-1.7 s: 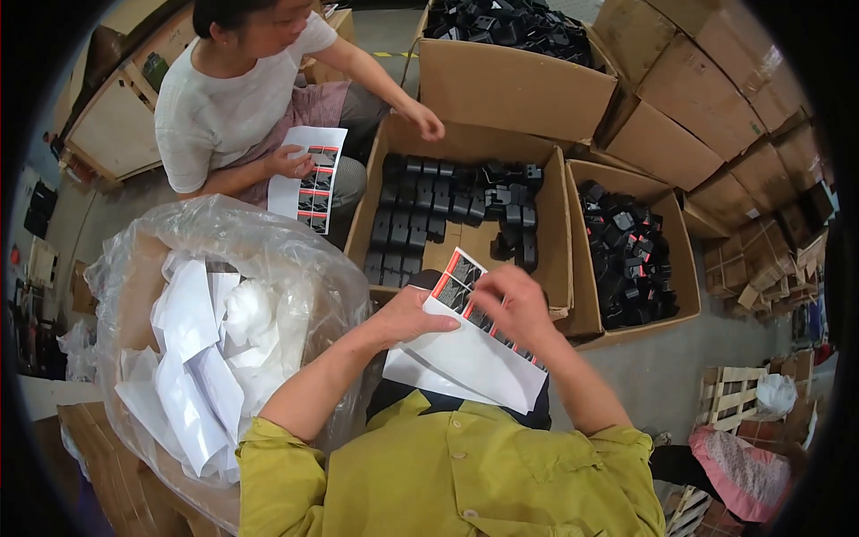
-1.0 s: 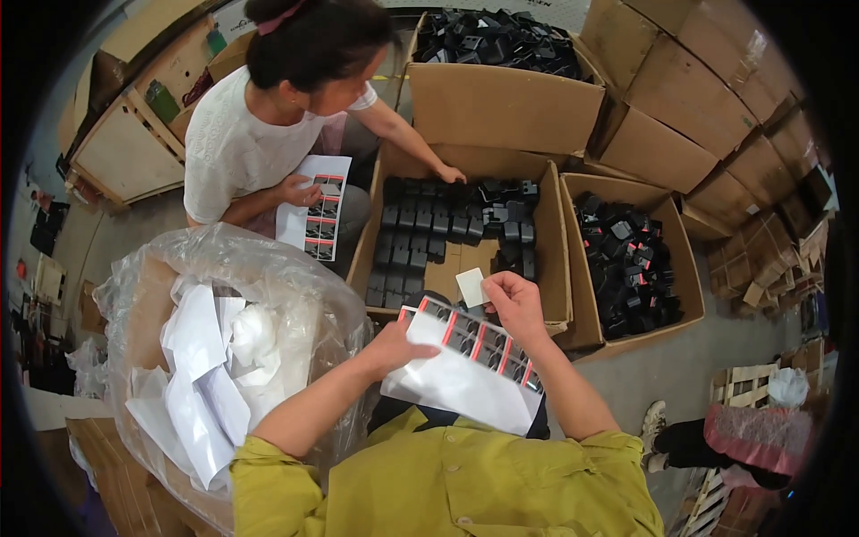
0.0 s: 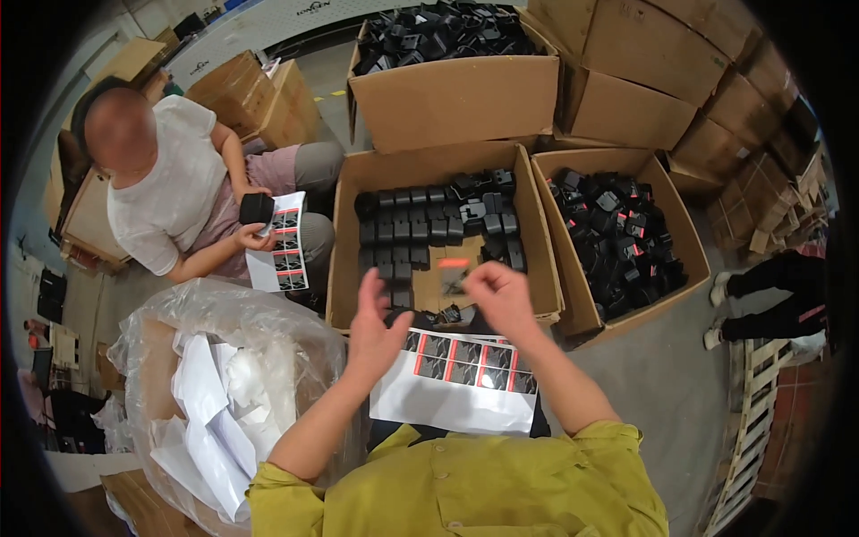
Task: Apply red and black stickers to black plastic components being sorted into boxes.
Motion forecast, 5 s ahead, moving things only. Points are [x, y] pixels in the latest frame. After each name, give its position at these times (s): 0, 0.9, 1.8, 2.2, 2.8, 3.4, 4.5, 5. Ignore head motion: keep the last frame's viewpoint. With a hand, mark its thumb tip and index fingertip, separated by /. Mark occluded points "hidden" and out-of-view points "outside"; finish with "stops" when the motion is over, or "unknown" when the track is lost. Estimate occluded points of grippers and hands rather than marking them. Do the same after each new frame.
white sticker backing sheet: [456, 383] [412, 365] [455, 369] [455, 380] stops
red and black sticker: [454, 275] [475, 256] [520, 171] [500, 195] [503, 199] [397, 338] [405, 315] [406, 309]
red and black sticker: [407, 342] hidden [374, 348] hidden hidden hidden hidden hidden
black plastic component: hidden [498, 262] [466, 258] [433, 314] [359, 327] [396, 312] [394, 324] [393, 322]
left hand: [410, 319]/[381, 279] [453, 351]/[442, 326] [439, 314]/[430, 295] [378, 297]/[416, 288] [312, 326]/[339, 296] [377, 312]/[393, 303] [376, 320]/[394, 310] [381, 322]/[393, 311]
right hand: [472, 280]/[473, 284] [491, 278]/[481, 257] [505, 245]/[518, 194] [482, 297]/[496, 220] [452, 321]/[487, 223] [415, 344]/[420, 341] [420, 322]/[425, 324] [419, 319]/[424, 322]

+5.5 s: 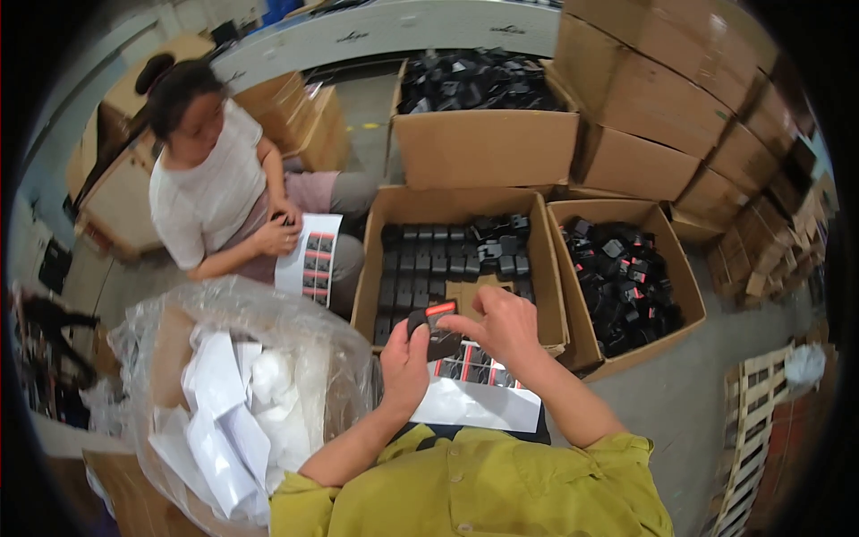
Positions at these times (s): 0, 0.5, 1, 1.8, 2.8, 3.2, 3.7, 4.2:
red and black sticker: [442, 318] [604, 267] hidden hidden hidden hidden hidden hidden
red and black sticker: hidden hidden [436, 357] [420, 357] [421, 347] [425, 353] [456, 318] [443, 322]
black plastic component: [434, 330] [594, 263] hidden hidden hidden hidden hidden hidden
left hand: [425, 328]/[429, 320] [438, 328]/[439, 315] [466, 354]/[527, 399] [382, 371]/[375, 361] [446, 379]/[445, 369] [450, 375]/[448, 368] [431, 355]/[422, 327] [445, 333]/[442, 327]
right hand: [447, 323]/[470, 304] [588, 274]/[570, 279] [425, 435]/[383, 463] [464, 368]/[464, 358] [436, 362]/[441, 353] [443, 361]/[444, 354] [471, 314]/[475, 317] [468, 320]/[469, 320]

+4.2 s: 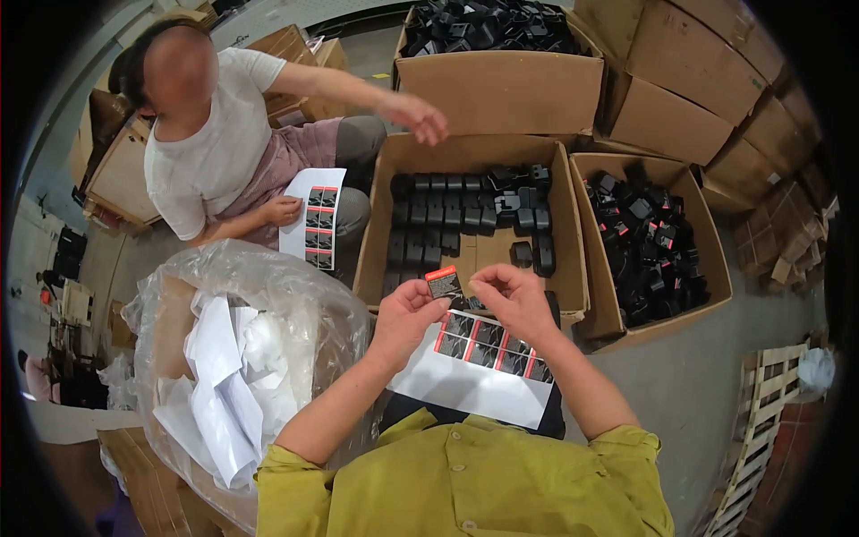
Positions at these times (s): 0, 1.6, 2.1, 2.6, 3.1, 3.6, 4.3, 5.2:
red and black sticker: [444, 286] [548, 219] [576, 278] [462, 329] [464, 310] [458, 308] stops
black plastic component: [521, 252] [487, 248] [453, 311] [459, 307] [454, 310] stops
left hand: [445, 299]/[442, 292] [446, 286]/[440, 267] [446, 314]/[462, 289] [447, 313]/[462, 298] [439, 312]/[455, 301] [436, 312]/[452, 301] [436, 312]/[451, 302] [442, 320]/[452, 304]
right hand: [473, 286]/[474, 285] [519, 259]/[529, 196] [534, 349]/[531, 318] [477, 335]/[482, 335] [479, 317]/[482, 322] [473, 315]/[476, 320] stops

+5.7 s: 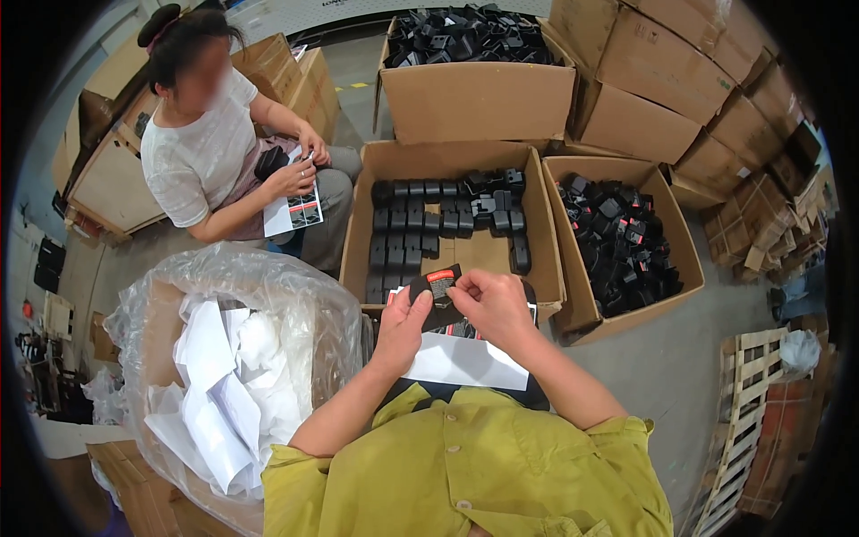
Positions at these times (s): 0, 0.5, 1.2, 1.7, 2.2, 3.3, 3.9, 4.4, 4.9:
white sticker backing sheet: [464, 357] [464, 357] [464, 357] [464, 357] [464, 357] [464, 357] [456, 349] [463, 336] [455, 333]
red and black sticker: hidden hidden hidden hidden hidden [438, 320] [433, 330] [456, 319] [461, 307]
left hand: [426, 295]/[437, 286] [423, 293]/[438, 287] [426, 297]/[437, 291] [428, 298]/[438, 291] [427, 298]/[428, 290] [423, 300]/[416, 287] [403, 313]/[384, 296] [418, 319]/[407, 305] [421, 325]/[428, 309]
right hand: [454, 292]/[464, 294] [457, 300]/[463, 304] [455, 297]/[459, 303] [455, 296]/[460, 299] [456, 290]/[477, 287] [568, 266]/[566, 266] [467, 314]/[471, 310] [500, 297]/[498, 301] [480, 309]/[483, 297]

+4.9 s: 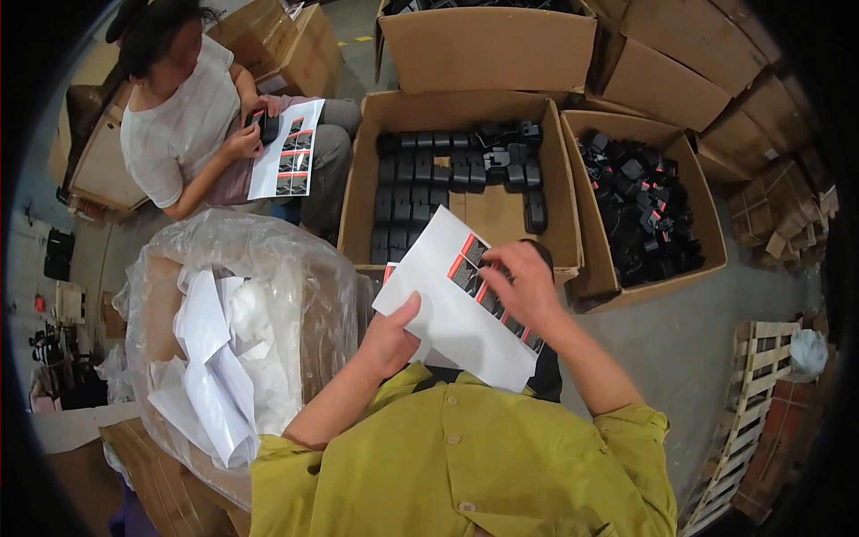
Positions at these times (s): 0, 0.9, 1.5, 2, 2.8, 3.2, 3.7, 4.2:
white sticker backing sheet: [459, 302] [460, 319] [456, 306] [467, 330] stops
red and black sticker: [464, 275] [461, 273] [479, 261] [432, 273] [514, 199] [526, 194] [518, 184] [548, 144]
black plastic component: [536, 213] [536, 213] [536, 213] [536, 213] [536, 213] [536, 209] [490, 211] [491, 219]
left hand: [419, 294]/[429, 274] [425, 309]/[437, 286] [408, 329]/[418, 315] [433, 298]/[437, 285] [459, 298]/[451, 264] [454, 301]/[443, 270] [458, 301]/[451, 270] [460, 254]/[443, 216]
right hand: [488, 276]/[492, 262] [463, 285]/[465, 284] [489, 251]/[488, 258] [443, 301]/[447, 292] [523, 230]/[521, 211] [527, 229]/[532, 204] [490, 219]/[512, 190] [503, 234]/[538, 172]

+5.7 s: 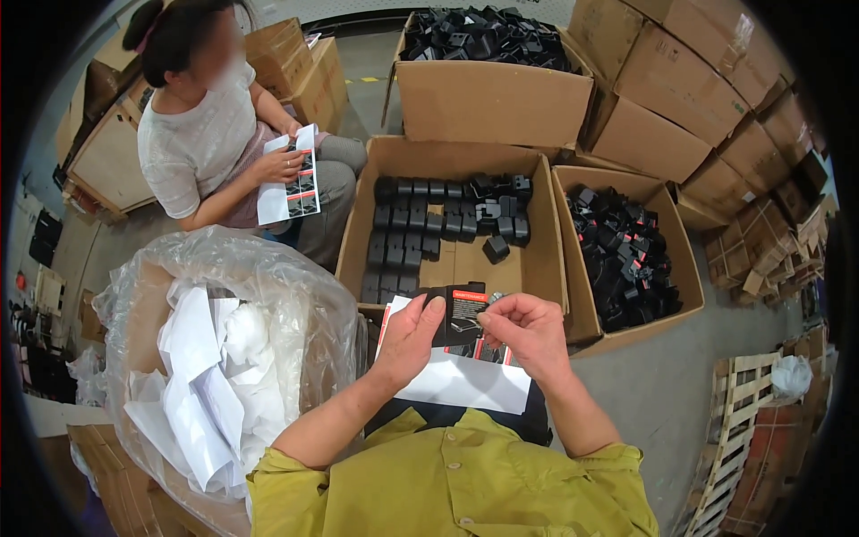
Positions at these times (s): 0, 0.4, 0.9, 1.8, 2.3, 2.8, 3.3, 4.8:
red and black sticker: [468, 310] [464, 309] [460, 308] [453, 300] [445, 299] [453, 299] [625, 268] hidden
black plastic component: [450, 313] [448, 314] [446, 313] [442, 312] [437, 309] [451, 315] [617, 272] hidden
left hand: [439, 299]/[453, 301] [438, 300]/[452, 303] [437, 301]/[452, 304] [438, 301]/[448, 300] [416, 291]/[436, 298] [426, 290]/[438, 305] [465, 280]/[476, 298] [395, 300]/[389, 297]

